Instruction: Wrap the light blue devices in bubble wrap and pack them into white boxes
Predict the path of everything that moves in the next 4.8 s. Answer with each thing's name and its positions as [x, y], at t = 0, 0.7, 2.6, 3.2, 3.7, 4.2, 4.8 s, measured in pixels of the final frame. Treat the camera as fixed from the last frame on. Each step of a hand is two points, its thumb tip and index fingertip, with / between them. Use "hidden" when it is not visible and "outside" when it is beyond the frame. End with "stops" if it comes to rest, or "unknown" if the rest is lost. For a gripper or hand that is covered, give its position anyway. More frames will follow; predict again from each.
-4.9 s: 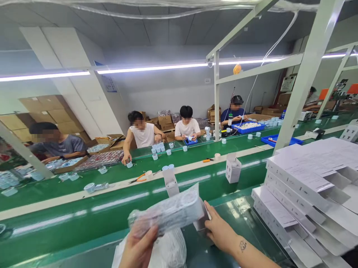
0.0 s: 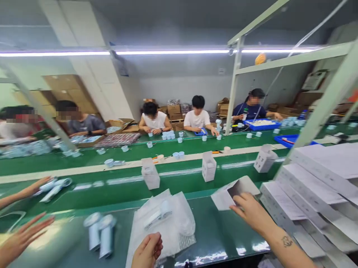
white box: [234, 195] [209, 206] [219, 201] stops
light blue handheld fan: [93, 229] [121, 228] [194, 219] outside outside outside [210, 248]
bubble wrap bag: hidden hidden [180, 212] [178, 219] [189, 224] outside [211, 247]
right hand: [232, 206]/[235, 203] [210, 220]/[208, 213] [199, 232]/[189, 216] [183, 267]/[187, 229] [193, 251]/[197, 237] [199, 256]/[201, 257] [221, 234]/[221, 248]

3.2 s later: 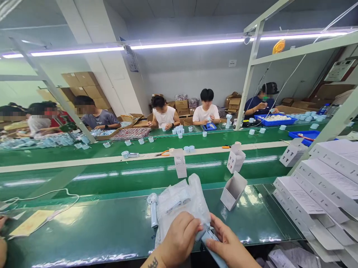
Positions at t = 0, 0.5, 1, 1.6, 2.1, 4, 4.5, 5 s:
white box: [233, 191] [233, 191] [233, 191] [233, 191] [229, 197] [157, 171] [164, 168] [164, 168]
light blue handheld fan: [210, 243] [218, 246] [229, 260] [237, 226] [236, 175] hidden hidden hidden
light blue handheld fan: [153, 209] [153, 209] [153, 209] [153, 209] [153, 209] [153, 209] [150, 210] [205, 220]
bubble wrap bag: [198, 203] [206, 209] [224, 256] [231, 228] [229, 177] hidden hidden hidden
left hand: [197, 227]/[200, 226] [196, 224]/[200, 228] [217, 247]/[224, 243] [217, 222]/[216, 210] [224, 174]/[221, 173] [85, 200]/[73, 198] [151, 225]/[151, 222] [201, 236]/[202, 236]
right hand: [206, 242]/[204, 213] [213, 231]/[214, 221] [217, 236]/[218, 238] [241, 218]/[241, 230] [235, 197]/[235, 182] [156, 171]/[155, 158] [179, 197]/[179, 196] [209, 210]/[201, 213]

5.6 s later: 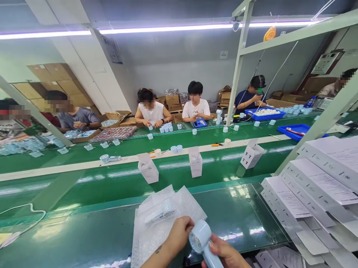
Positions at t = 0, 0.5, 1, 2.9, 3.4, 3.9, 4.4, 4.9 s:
white box: hidden hidden hidden hidden hidden [260, 206] [217, 205] [211, 207]
light blue handheld fan: [206, 247] [208, 235] [214, 230] hidden hidden [208, 205] [210, 193] [201, 189]
bubble wrap bag: [189, 208] [190, 205] [201, 190] hidden hidden [202, 203] [208, 193] [197, 189]
left hand: [190, 228]/[194, 232] [188, 215]/[191, 218] [195, 218]/[201, 214] unknown
right hand: [212, 244]/[202, 236] [207, 229]/[205, 227] [208, 220]/[205, 214] unknown

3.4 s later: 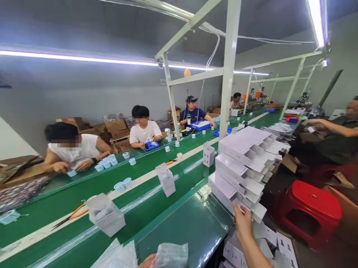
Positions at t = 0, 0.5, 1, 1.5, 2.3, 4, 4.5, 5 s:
white box: hidden [207, 210] [171, 237] [167, 247] [162, 250] [112, 229] outside [90, 238]
light blue handheld fan: hidden [150, 244] [152, 227] [140, 229] [146, 224] hidden hidden hidden
bubble wrap bag: hidden [147, 243] [152, 227] [139, 230] [144, 225] hidden hidden hidden

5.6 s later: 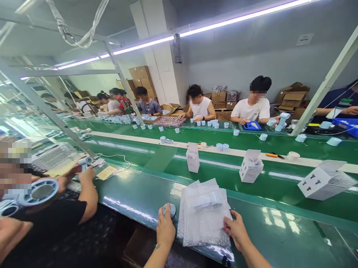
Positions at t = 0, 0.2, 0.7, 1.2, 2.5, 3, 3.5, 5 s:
light blue handheld fan: [168, 212] [167, 210] [210, 205] [245, 204] [298, 246] [308, 258] hidden [279, 203]
bubble wrap bag: hidden hidden hidden hidden [253, 210] [252, 217] [262, 223] [253, 199]
bubble-wrapped light blue fan: [206, 202] [206, 202] [224, 201] hidden [227, 210] stops
left hand: [168, 222]/[167, 206] [168, 217]/[160, 202] [209, 204]/[205, 192] [237, 205]/[229, 196] [255, 221]/[253, 224] [244, 224]/[250, 226] [270, 253]/[280, 254] [253, 195]/[246, 192]
right hand: [225, 215]/[231, 212] [223, 214]/[226, 208] [240, 206]/[238, 204] [246, 224]/[244, 204] [270, 236]/[263, 229] [279, 242]/[266, 237] unknown

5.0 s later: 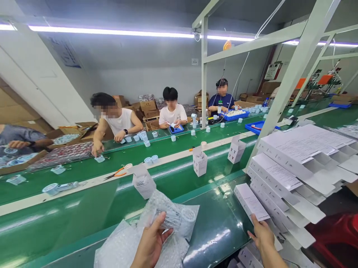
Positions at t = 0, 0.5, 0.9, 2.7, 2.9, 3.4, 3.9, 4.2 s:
white box: [250, 203] [194, 214] [186, 213] [112, 199] [116, 195] stops
light blue handheld fan: [173, 216] [183, 197] [174, 197] hidden hidden hidden hidden hidden
light blue handheld fan: hidden hidden outside outside outside outside [192, 246] [166, 263]
bubble wrap bag: [169, 215] [177, 195] [174, 196] hidden hidden hidden hidden hidden
left hand: [166, 213]/[163, 212] [174, 200]/[170, 192] [175, 204]/[172, 198] outside outside outside outside outside
right hand: [249, 213]/[253, 222] [203, 224]/[194, 214] [194, 220]/[189, 207] [104, 207]/[108, 189] [100, 221]/[106, 217] [120, 246]/[121, 248] [201, 227]/[198, 238] [178, 245]/[174, 251]

